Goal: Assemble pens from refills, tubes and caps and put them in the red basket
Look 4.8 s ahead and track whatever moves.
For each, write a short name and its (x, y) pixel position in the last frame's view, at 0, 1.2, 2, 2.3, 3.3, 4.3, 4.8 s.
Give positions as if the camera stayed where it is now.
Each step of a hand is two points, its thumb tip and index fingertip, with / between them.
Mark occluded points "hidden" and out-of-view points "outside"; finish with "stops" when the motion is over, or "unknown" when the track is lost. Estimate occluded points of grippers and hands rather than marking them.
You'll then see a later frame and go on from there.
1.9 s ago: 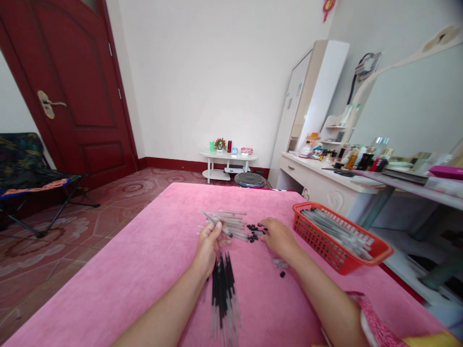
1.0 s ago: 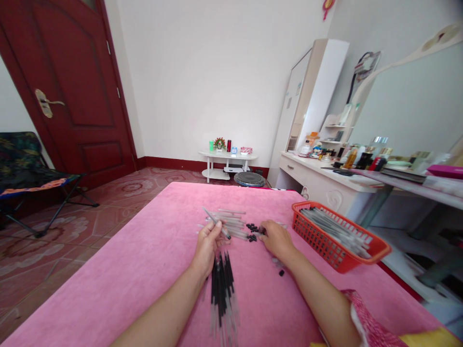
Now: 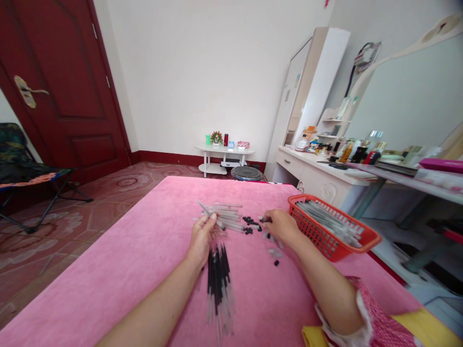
clear pen tube: (211, 216) (207, 214) (229, 221) (237, 219) (234, 225) (232, 223) (230, 231)
clear pen cap: hidden hidden (258, 206) (256, 207) (248, 219) (248, 222) hidden
left hand: (217, 216)/(220, 214) (214, 214)/(216, 214) (231, 225)/(235, 222) (231, 227)/(237, 222) (229, 230)/(233, 224) (210, 212)/(221, 208) (202, 211)/(220, 212)
right hand: (265, 224)/(263, 223) (257, 230)/(252, 225) (256, 206)/(256, 210) (258, 203)/(257, 209) (247, 215)/(248, 218) (246, 223)/(245, 225) (239, 239)/(237, 240)

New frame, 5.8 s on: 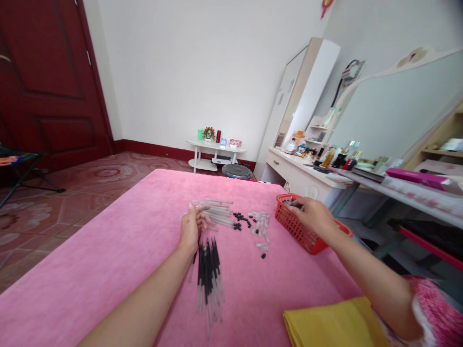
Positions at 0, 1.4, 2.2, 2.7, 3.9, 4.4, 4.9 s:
clear pen tube: hidden (183, 205) (181, 206) (182, 207) (193, 206) (196, 207) (196, 209)
black ink refill: hidden (197, 254) (189, 266) (184, 273) (222, 206) (227, 203) (207, 206)
left hand: (193, 205)/(211, 208) (191, 202)/(194, 204) (186, 202)/(188, 204) (186, 201)/(188, 204) (193, 205)/(195, 205) (200, 207)/(201, 206) (201, 208)/(201, 207)
right hand: (291, 207)/(291, 208) (210, 235)/(208, 234) (190, 264)/(192, 267) (185, 273)/(189, 274) (233, 209)/(234, 203) (238, 203)/(239, 200) (238, 198)/(237, 194)

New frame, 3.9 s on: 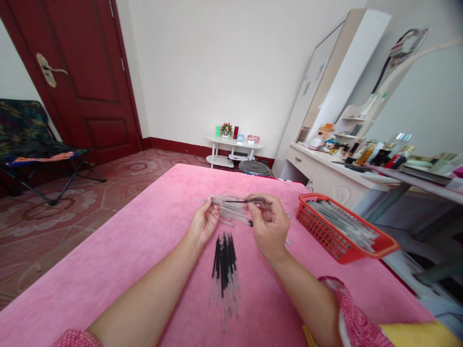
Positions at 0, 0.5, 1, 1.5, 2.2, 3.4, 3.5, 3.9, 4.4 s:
clear pen tube: (211, 200) (213, 202) (214, 203) (212, 202) (213, 203) (216, 205) (216, 205) (218, 207) (226, 210)
black ink refill: (240, 201) (245, 199) (224, 201) hidden hidden hidden hidden hidden hidden
black pen end plug: hidden hidden hidden hidden hidden (248, 207) (248, 207) (246, 210) (238, 224)
left hand: (211, 199)/(213, 199) (218, 202)/(218, 200) (218, 202)/(219, 201) (215, 202)/(217, 201) (217, 203)/(218, 202) (222, 204)/(222, 204) (222, 204)/(222, 204) (225, 205)/(225, 206) (232, 209)/(232, 210)
right hand: (252, 205)/(253, 199) (257, 199)/(258, 196) (258, 195)/(255, 190) (278, 227)/(273, 225) (280, 227)/(273, 225) (249, 211)/(246, 208) (248, 212)/(246, 209) (247, 215)/(244, 212) (242, 228)/(238, 230)

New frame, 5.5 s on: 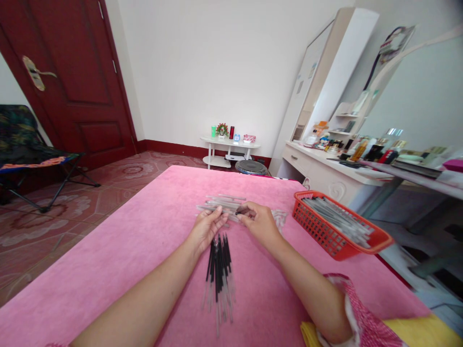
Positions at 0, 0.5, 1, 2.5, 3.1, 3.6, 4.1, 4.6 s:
clear pen tube: (218, 210) (219, 211) (219, 210) (219, 210) (220, 211) (216, 206) (217, 201) (215, 201)
black pen end plug: (237, 213) (238, 212) (238, 211) hidden (235, 217) (216, 222) hidden hidden
left hand: (223, 208)/(223, 209) (227, 210)/(225, 209) (227, 211)/(224, 208) (229, 211)/(226, 209) (225, 209)/(224, 208) (219, 204)/(225, 200) (215, 203)/(221, 202) (215, 203)/(219, 202)
right hand: (240, 217)/(235, 213) (241, 215)/(237, 214) (239, 212)/(240, 217) (238, 211)/(239, 224) (239, 211)/(241, 223) (261, 216)/(255, 212) (252, 217)/(248, 213) (275, 214)/(271, 212)

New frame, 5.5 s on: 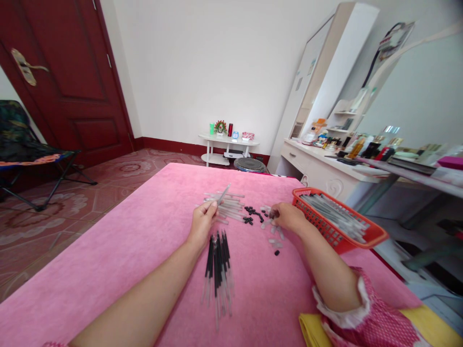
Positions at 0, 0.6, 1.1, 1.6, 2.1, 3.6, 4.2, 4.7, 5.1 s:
clear pen tube: (219, 200) (222, 203) (229, 210) (235, 212) (237, 209) (272, 190) (328, 200) hidden hidden
clear pen cap: (272, 212) (268, 202) (258, 195) (252, 201) (253, 201) (260, 178) hidden hidden hidden
left hand: (220, 202)/(224, 202) (222, 204)/(226, 208) (232, 210)/(233, 219) (236, 212)/(239, 220) (234, 213)/(239, 217) (206, 198)/(221, 201) (208, 198)/(221, 202) (203, 197)/(218, 202) (213, 199)/(221, 210)
right hand: (276, 223)/(271, 218) (267, 210)/(266, 208) (257, 201)/(254, 197) (253, 202)/(251, 205) (253, 198)/(253, 208) (279, 200)/(276, 199) (330, 202)/(332, 201) (237, 220)/(235, 219) (233, 218)/(232, 216)

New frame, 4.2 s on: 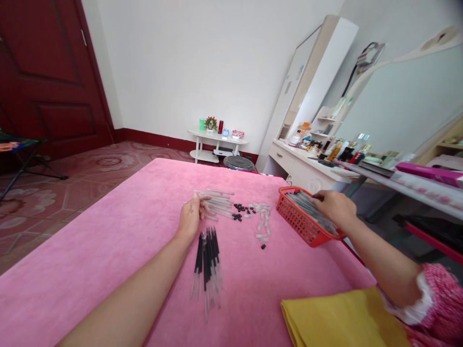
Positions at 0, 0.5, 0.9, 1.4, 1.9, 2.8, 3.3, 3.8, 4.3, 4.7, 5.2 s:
clear pen tube: hidden hidden (205, 203) (197, 202) (186, 199) (195, 199) (195, 201) (196, 202) (192, 201) (195, 200) (202, 203)
black ink refill: hidden hidden hidden (198, 262) (194, 269) (230, 198) (231, 197) (219, 201) (193, 201) (195, 200) (202, 203)
black pen end plug: hidden hidden hidden hidden hidden hidden hidden hidden (239, 217) (229, 203) (227, 205)
left hand: (199, 195)/(211, 199) (193, 194)/(208, 199) (203, 196)/(211, 207) (206, 197)/(210, 201) (200, 195)/(202, 197) (196, 195)/(197, 195) (202, 199)/(201, 197) (204, 199)/(203, 198) (198, 197)/(198, 197) (207, 200)/(206, 199) (212, 202)/(210, 202)
right hand: (311, 199)/(313, 199) (226, 217)/(224, 216) (223, 214)/(222, 213) (217, 217)/(219, 213) (200, 270)/(191, 276) (235, 200)/(235, 195) (235, 200)/(235, 195) (228, 203)/(226, 197) (240, 221)/(238, 219) (234, 207)/(227, 204) (228, 210)/(226, 205)

